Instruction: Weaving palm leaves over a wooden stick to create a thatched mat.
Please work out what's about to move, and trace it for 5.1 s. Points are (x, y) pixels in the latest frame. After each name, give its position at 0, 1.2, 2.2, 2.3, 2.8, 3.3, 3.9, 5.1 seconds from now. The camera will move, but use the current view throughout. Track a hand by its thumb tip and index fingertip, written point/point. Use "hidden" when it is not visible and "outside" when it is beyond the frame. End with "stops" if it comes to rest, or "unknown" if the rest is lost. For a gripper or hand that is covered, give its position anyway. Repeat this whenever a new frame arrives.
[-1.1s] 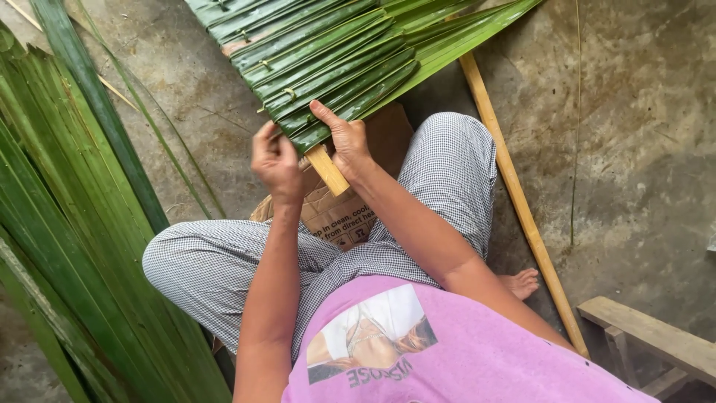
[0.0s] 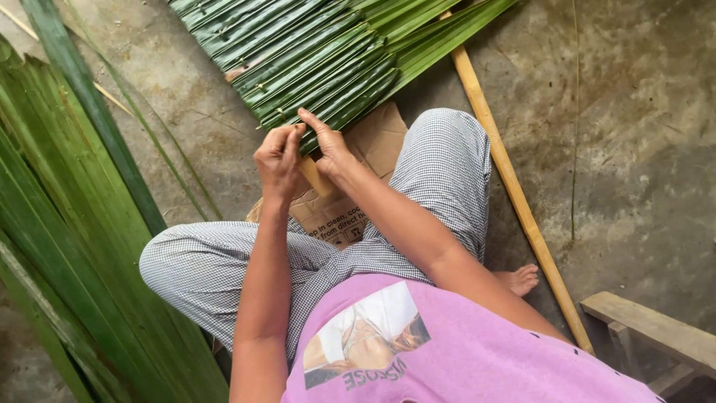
left hand: (300, 132)/(305, 133) (285, 140)/(300, 148) (261, 140)/(251, 140) (262, 138)/(272, 149) (269, 138)/(276, 149) (276, 154)/(271, 157) (280, 159)/(281, 163) (238, 162)/(238, 168)
right hand: (304, 113)/(312, 126) (292, 117)/(303, 132) (319, 114)/(311, 125) (315, 112)/(313, 128) (308, 113)/(318, 135) (293, 130)/(298, 135) (303, 167)/(308, 170) (313, 185)/(309, 181)

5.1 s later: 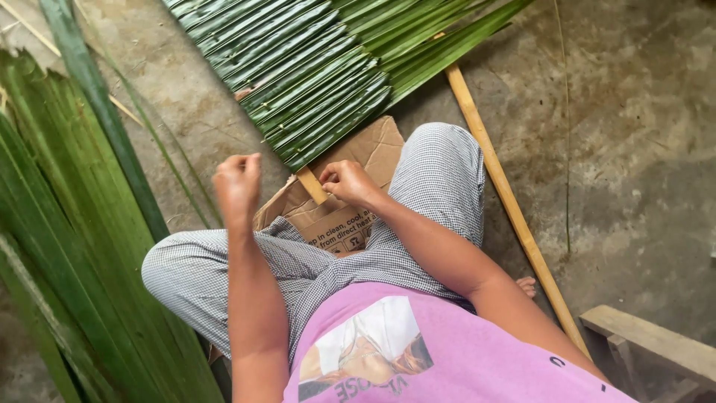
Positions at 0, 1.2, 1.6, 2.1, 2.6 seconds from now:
long thin pale binding strip: (567, 121) (571, 117) (583, 114) (461, 86) (419, 90)
left hand: (256, 160)/(255, 165) (177, 170)/(183, 170) (208, 164)/(208, 155) (295, 176)/(302, 166) (335, 164)/(339, 158)
right hand: (326, 187)/(321, 183) (568, 192)/(568, 193) (573, 163)/(568, 164) (387, 107)/(388, 107) (361, 102)/(365, 103)

